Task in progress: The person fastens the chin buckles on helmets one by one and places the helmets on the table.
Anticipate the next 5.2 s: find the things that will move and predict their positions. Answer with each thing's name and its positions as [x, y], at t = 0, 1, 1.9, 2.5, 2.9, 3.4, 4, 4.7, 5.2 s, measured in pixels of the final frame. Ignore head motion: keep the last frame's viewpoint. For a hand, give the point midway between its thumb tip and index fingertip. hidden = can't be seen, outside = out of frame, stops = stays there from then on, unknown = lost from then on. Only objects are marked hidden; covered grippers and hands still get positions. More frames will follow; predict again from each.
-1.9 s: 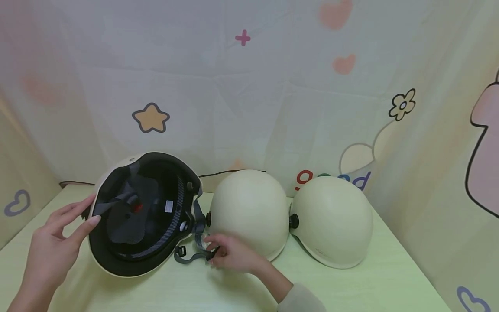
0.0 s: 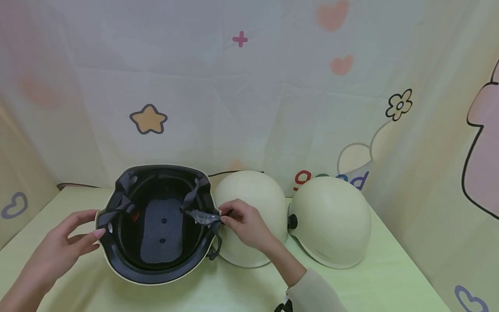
left hand: [118, 218] [122, 220] [130, 218] [130, 216] [131, 215] [135, 214] [142, 220] [143, 224] [140, 226]
right hand: [225, 211] [226, 209] [220, 207] [212, 212] [208, 218] [204, 225] [204, 233] [204, 236] [205, 237]

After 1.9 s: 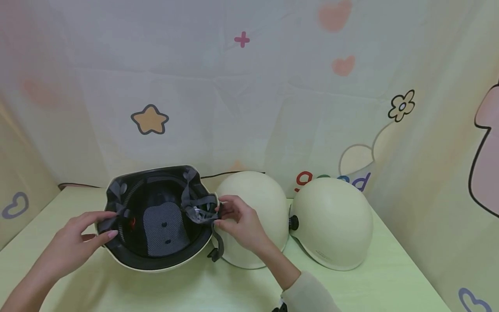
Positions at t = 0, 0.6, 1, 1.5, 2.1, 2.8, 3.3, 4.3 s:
left hand: [131, 219] [131, 217] [132, 216] [136, 215] [143, 221] [144, 225] [141, 227] [133, 210]
right hand: [221, 208] [214, 214] [209, 219] [205, 227] [205, 234] [206, 237] [206, 239] [206, 225]

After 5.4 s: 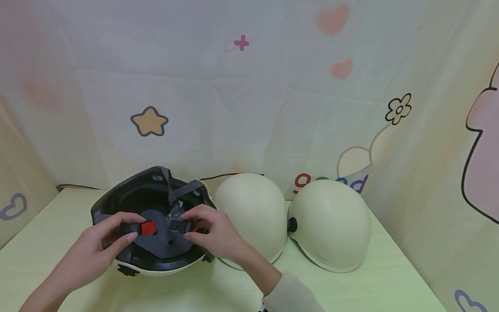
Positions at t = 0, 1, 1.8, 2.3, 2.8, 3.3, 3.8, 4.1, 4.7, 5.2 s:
left hand: [151, 223] [154, 227] [157, 229] [157, 229] [157, 229] [156, 227] [157, 228] [159, 230] [159, 221] [160, 220]
right hand: [190, 223] [180, 228] [179, 229] [180, 229] [182, 228] [182, 226] [182, 227] [180, 228] [179, 225] [181, 223]

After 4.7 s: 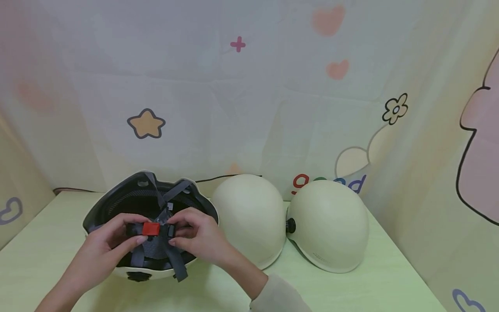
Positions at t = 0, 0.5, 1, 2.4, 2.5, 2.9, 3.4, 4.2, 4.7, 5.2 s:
left hand: [157, 224] [157, 223] [157, 222] [159, 225] [159, 225] [160, 226] [161, 225] [154, 228] [129, 234] [108, 245]
right hand: [177, 228] [179, 226] [179, 224] [177, 228] [177, 228] [178, 229] [176, 230] [187, 230] [202, 236] [212, 235]

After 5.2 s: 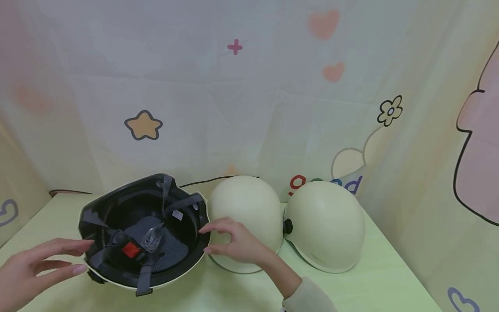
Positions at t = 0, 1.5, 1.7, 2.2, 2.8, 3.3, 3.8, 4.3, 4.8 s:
cream helmet with chin strap: [143, 231] [137, 234] [136, 233] [135, 233] [134, 232] [135, 233] [135, 232] [133, 232] [144, 227]
left hand: [104, 247] [91, 236] [111, 246] [145, 271] [150, 261] [163, 259] [161, 260] [161, 257] [138, 230]
right hand: [209, 236] [210, 224] [205, 226] [203, 231] [205, 218] [206, 219] [206, 219] [206, 220] [209, 222]

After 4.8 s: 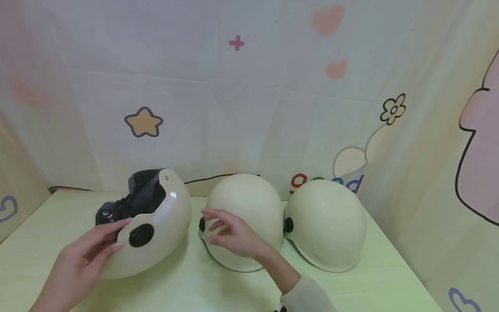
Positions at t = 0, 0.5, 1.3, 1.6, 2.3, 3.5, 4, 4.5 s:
cream helmet with chin strap: [143, 225] [153, 222] [154, 222] [148, 222] [144, 221] [146, 224] stops
left hand: [138, 228] [126, 222] [116, 218] [105, 218] [100, 217] [108, 226] stops

